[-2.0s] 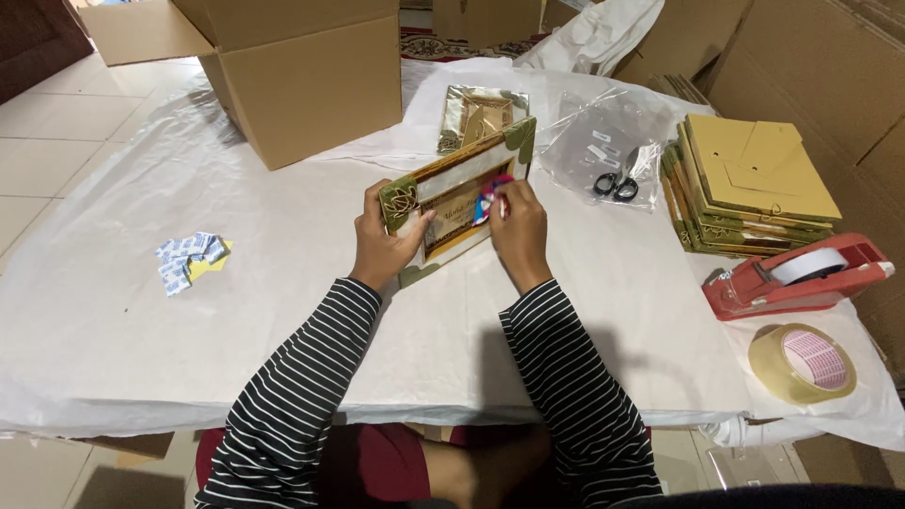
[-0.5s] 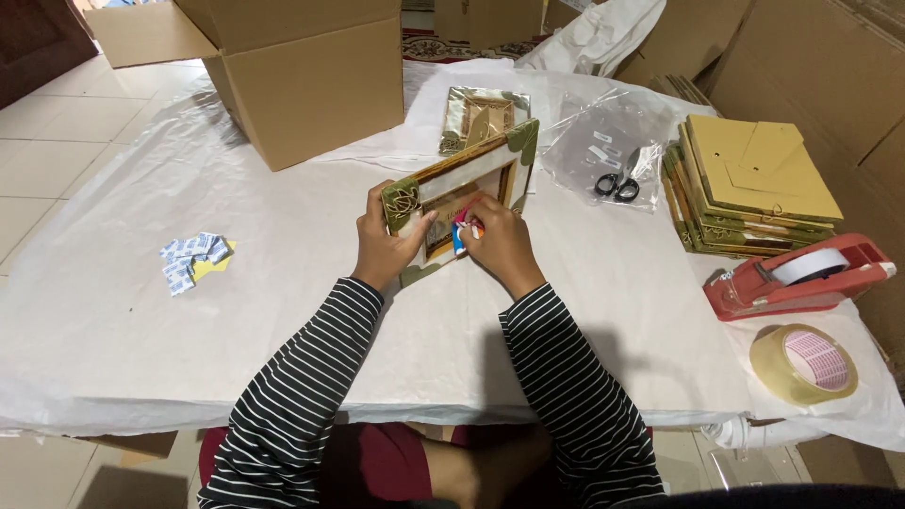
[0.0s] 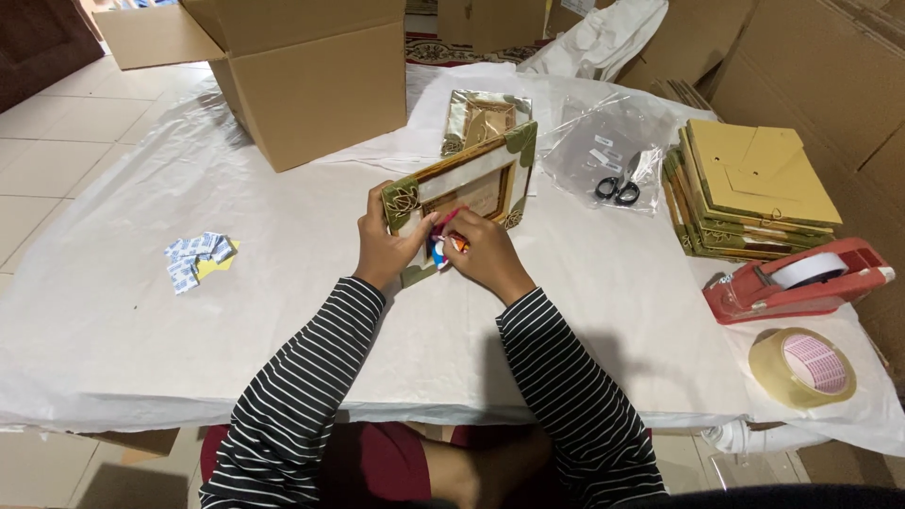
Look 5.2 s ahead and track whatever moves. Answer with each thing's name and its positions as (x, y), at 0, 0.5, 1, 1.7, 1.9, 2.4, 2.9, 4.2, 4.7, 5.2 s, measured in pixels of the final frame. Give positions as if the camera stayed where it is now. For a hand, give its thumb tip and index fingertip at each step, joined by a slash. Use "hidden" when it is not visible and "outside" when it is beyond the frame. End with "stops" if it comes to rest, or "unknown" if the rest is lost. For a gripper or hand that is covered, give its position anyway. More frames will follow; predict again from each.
small multicolored cloth: (447, 242) (434, 239) (478, 230) (501, 193) (465, 207) (438, 242) (467, 234) (437, 257) (489, 218) (505, 189)
right hand: (445, 242)/(444, 234) (433, 241)/(434, 238) (475, 233)/(476, 229) (501, 184)/(501, 180) (457, 204)/(459, 200) (433, 244)/(430, 237) (467, 238)/(466, 233) (432, 254)/(431, 248) (495, 219)/(493, 216) (511, 184)/(510, 179)

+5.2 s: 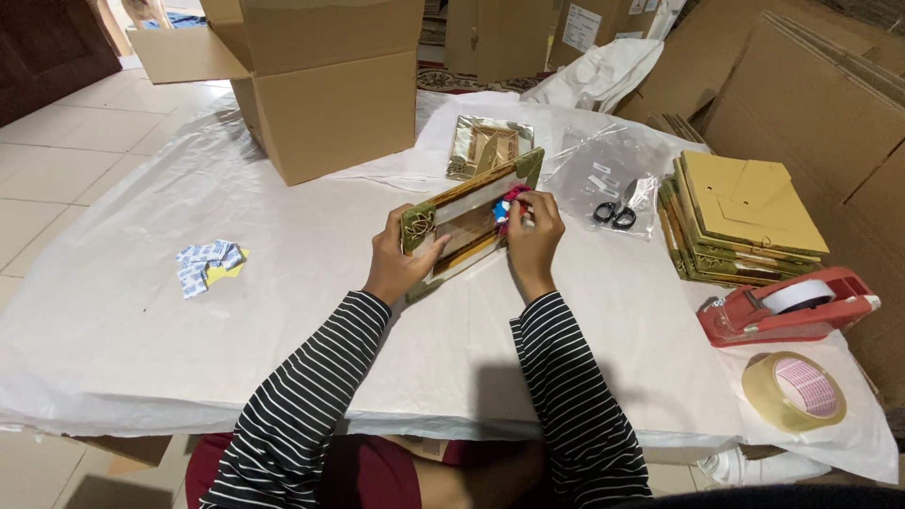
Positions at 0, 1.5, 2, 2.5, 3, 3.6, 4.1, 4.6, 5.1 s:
small multicolored cloth: (511, 208) (461, 237) (497, 223) (443, 242) (481, 223) (471, 222) (488, 212) (439, 239) (451, 253)
right hand: (517, 203)/(516, 198) (463, 247)/(455, 242) (502, 225)/(499, 217) (445, 245)/(440, 239) (480, 217)/(481, 214) (475, 226)/(464, 221) (485, 215)/(491, 205) (439, 251)/(437, 244) (457, 260)/(455, 257)

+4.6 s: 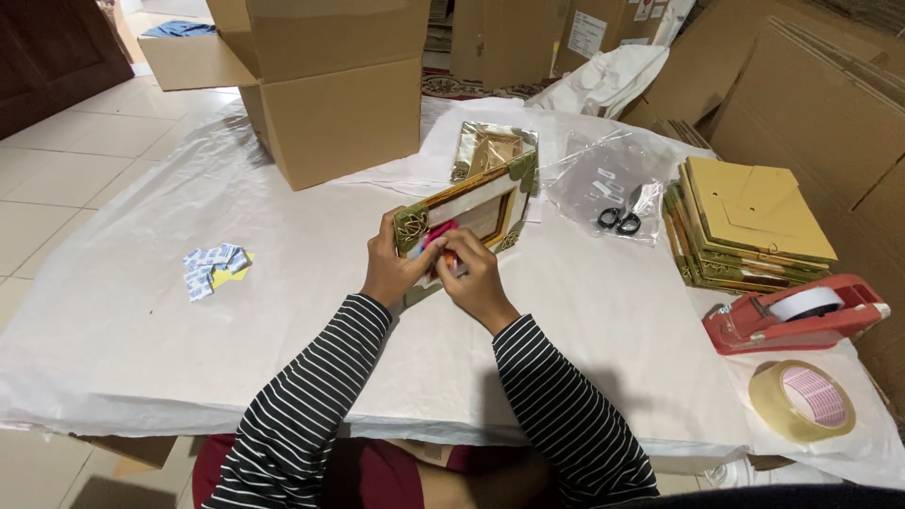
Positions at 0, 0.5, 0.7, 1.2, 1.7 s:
small multicolored cloth: (440, 243) (452, 257) (491, 236) (507, 214) (439, 241)
left hand: (443, 239)/(412, 209) (434, 235)/(411, 211) (433, 234)/(412, 212) (443, 242)/(426, 221) (439, 236)/(413, 211)
right hand: (440, 255)/(438, 249) (458, 265)/(456, 262) (497, 243)/(494, 239) (509, 212)/(508, 207) (438, 247)/(437, 229)

